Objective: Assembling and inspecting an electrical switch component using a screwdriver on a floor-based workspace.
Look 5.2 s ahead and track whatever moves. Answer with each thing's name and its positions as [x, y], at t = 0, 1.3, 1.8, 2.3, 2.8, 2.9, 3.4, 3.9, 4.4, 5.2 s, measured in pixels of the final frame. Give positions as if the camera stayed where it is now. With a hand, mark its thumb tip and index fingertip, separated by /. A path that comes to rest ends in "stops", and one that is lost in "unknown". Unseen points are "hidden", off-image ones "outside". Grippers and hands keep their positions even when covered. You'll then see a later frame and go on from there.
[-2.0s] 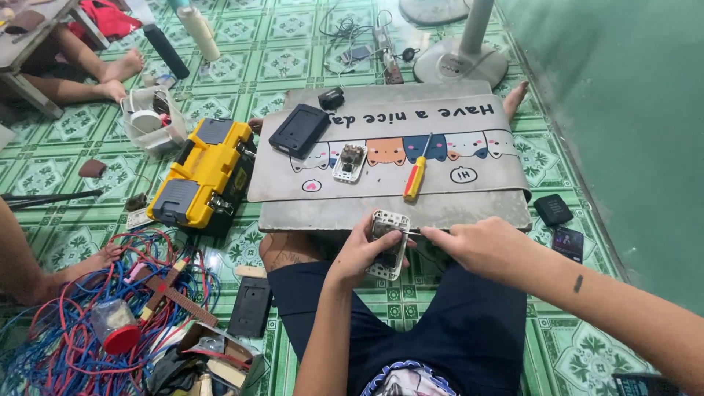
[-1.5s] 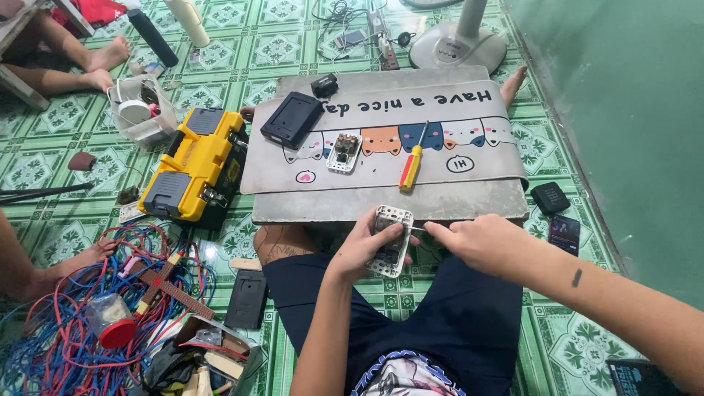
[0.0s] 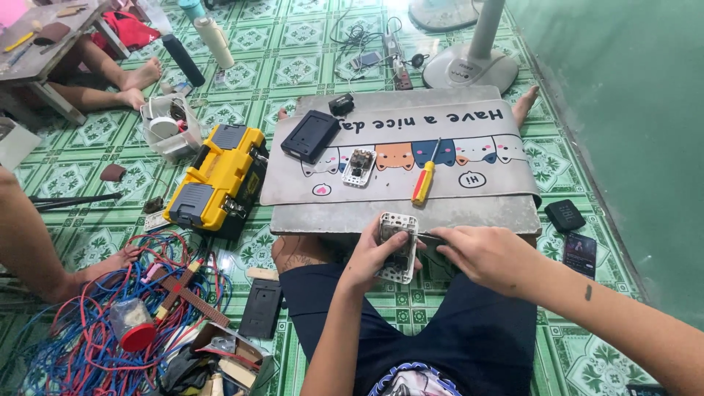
small green screwdriver: [436, 238] [447, 226] [454, 228] [453, 254] [451, 258] [451, 259] [452, 252] [443, 237] [433, 233] [436, 232]
left hand: [408, 234]/[406, 228] [412, 224]/[408, 217] [403, 228]/[401, 218] [398, 242]/[401, 227] [399, 252]/[400, 228] [400, 252]/[401, 228] [409, 244]/[403, 230] [403, 229]/[393, 216] [403, 221]/[395, 210] [404, 228]/[398, 219]
right hand: [443, 245]/[435, 232] [453, 231]/[453, 226] [459, 237]/[455, 224] [460, 257]/[450, 247] [459, 261]/[450, 250] [459, 260]/[449, 250] [454, 265]/[446, 245] [444, 249]/[429, 232] [436, 249]/[414, 218] [448, 233]/[426, 230]

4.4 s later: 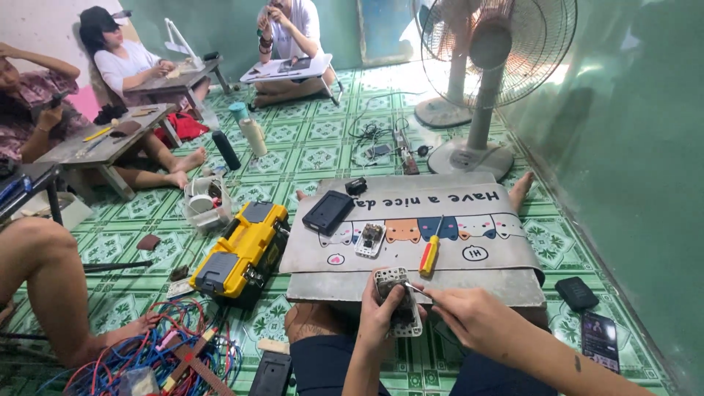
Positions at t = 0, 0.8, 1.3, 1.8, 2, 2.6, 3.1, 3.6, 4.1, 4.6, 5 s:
white electrical switch module: [398, 301] [398, 307] [397, 309] [395, 305] [394, 305] [396, 304] [404, 298] [399, 297] [390, 299] [393, 312] [397, 318]
small green screwdriver: [431, 297] [435, 297] [439, 299] [437, 297] [436, 293] [437, 286] [434, 287] [429, 270] [436, 281] [444, 295] [462, 305]
left hand: [403, 284]/[398, 276] [405, 292]/[400, 284] [405, 297]/[402, 287] [403, 294]/[399, 283] [403, 294]/[399, 283] [401, 291]/[398, 285] [412, 281]/[409, 276] [401, 278]/[402, 279] [387, 282]/[388, 281] [384, 297]/[390, 293] [388, 303]/[397, 299]
right hand: [435, 312]/[413, 282] [445, 298]/[426, 295] [442, 297]/[441, 301] [448, 299]/[443, 294] [436, 297]/[437, 290] [433, 291]/[430, 285] [416, 286]/[417, 283] [418, 273]/[418, 268] [410, 255]/[407, 252] [445, 297]/[448, 283] [457, 306]/[480, 304]

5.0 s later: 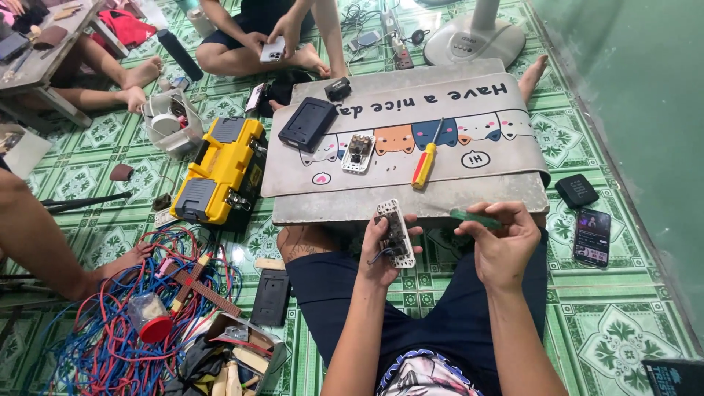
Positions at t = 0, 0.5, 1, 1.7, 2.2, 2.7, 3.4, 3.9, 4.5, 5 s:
white electrical switch module: [395, 233] [397, 238] [397, 239] [394, 240] [396, 235] [415, 227] [397, 243] [399, 245] stops
small green screwdriver: [466, 217] [461, 236] [456, 242] [456, 250] [457, 237] [419, 249] [481, 249] [472, 255] [472, 267] [461, 264]
left hand: [385, 219]/[394, 213] [388, 223]/[395, 218] [388, 228]/[391, 217] [386, 233]/[385, 213] [391, 231]/[382, 211] [418, 246]/[421, 218] [386, 234]/[392, 220] [388, 236]/[393, 219] [391, 235]/[393, 217] [397, 238]/[398, 223]
right hand: [461, 218]/[487, 214] [456, 239]/[471, 229] [451, 243]/[471, 234] [450, 259]/[471, 247] [447, 234]/[458, 234] [410, 251]/[411, 239] [476, 251]/[471, 246] [467, 256]/[463, 252] [457, 269]/[459, 270] [443, 272]/[450, 252]

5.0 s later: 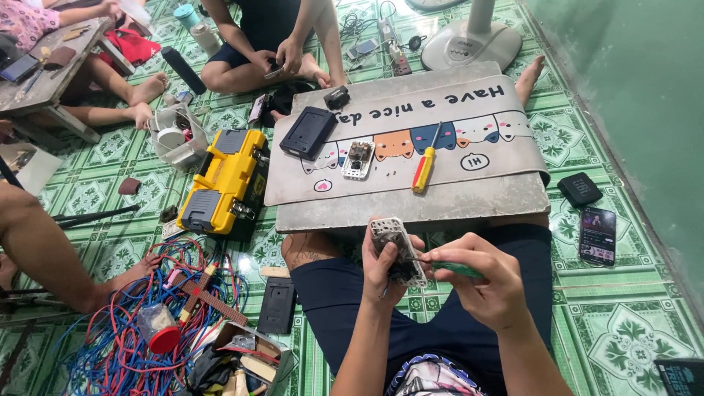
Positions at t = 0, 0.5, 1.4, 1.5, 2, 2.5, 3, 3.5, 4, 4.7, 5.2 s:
small green screwdriver: [453, 266] [449, 260] [451, 264] [451, 264] [448, 261] [448, 260] [449, 253] [448, 244] stops
left hand: [393, 243]/[394, 228] [394, 242]/[395, 228] [396, 241]/[398, 229] [396, 242]/[398, 229] [394, 241]/[397, 230] [393, 241]/[396, 230] [395, 236]/[397, 227] [393, 231]/[396, 225] stops
right hand: [436, 275]/[442, 255] [458, 276]/[450, 249] [453, 269]/[463, 254] [457, 267]/[467, 253] [458, 270]/[458, 258] [463, 264]/[460, 246] [464, 260]/[471, 233] [458, 249]/[460, 222] [457, 242]/[462, 219] [456, 252]/[458, 235] [458, 243]/[457, 233]

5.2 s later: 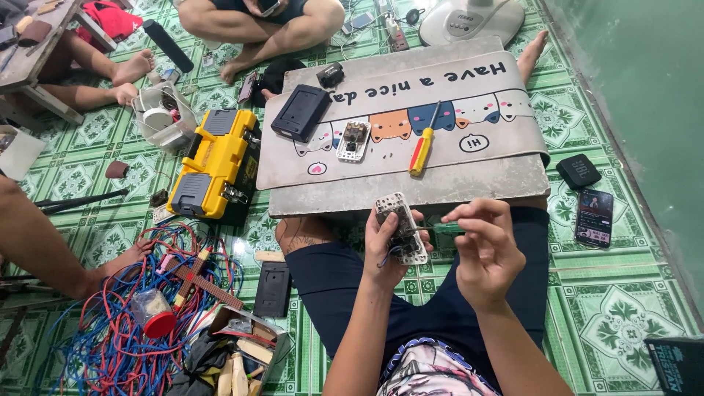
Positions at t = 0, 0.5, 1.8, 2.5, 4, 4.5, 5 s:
white electrical switch module: [400, 229] [401, 228] [403, 226] [390, 221] [387, 175] stops
small green screwdriver: [445, 229] [445, 230] [459, 230] [436, 216] [452, 142] stops
left hand: [393, 213]/[397, 209] [393, 212]/[397, 208] [400, 211]/[404, 206] [393, 206]/[395, 196] [327, 185]/[324, 182] [378, 257]/[383, 245] [416, 359]/[427, 340]
right hand: [460, 231]/[459, 221] [451, 234]/[456, 227] [451, 233]/[449, 223] [422, 215]/[420, 214] [440, 142]/[440, 130] [467, 183]/[470, 166] [469, 179]/[469, 165]

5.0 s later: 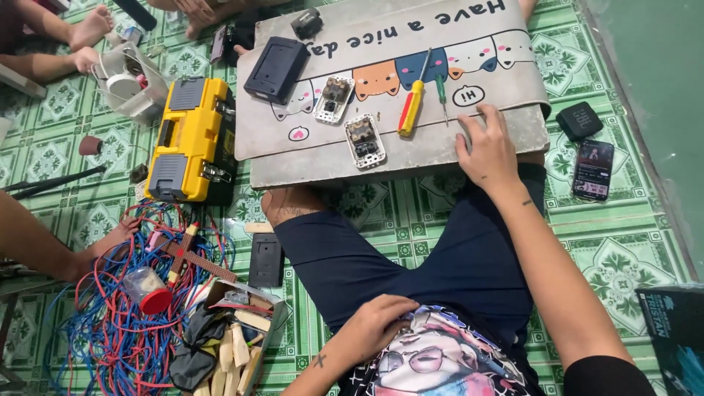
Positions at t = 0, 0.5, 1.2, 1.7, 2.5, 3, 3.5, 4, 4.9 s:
low gray table with cat-print mat: [389, 85] [389, 85] [389, 85] [387, 70] [383, 44] [378, 42] [377, 46] [375, 45] [382, 42]
left hand: [406, 323]/[417, 304] [390, 327]/[393, 306] [350, 243]/[348, 225] [307, 158]/[269, 147] [302, 129]/[263, 119] [303, 124]/[265, 114] [302, 123]/[269, 109] [305, 114]/[300, 114] [283, 128]/[256, 129]
right hand: [460, 135]/[460, 119] [461, 135]/[461, 122] [459, 149]/[471, 120] [455, 155]/[469, 114] [448, 125]/[461, 88] [448, 121]/[460, 82] [443, 124]/[479, 53] [439, 126]/[480, 51] [484, 119]/[479, 65]

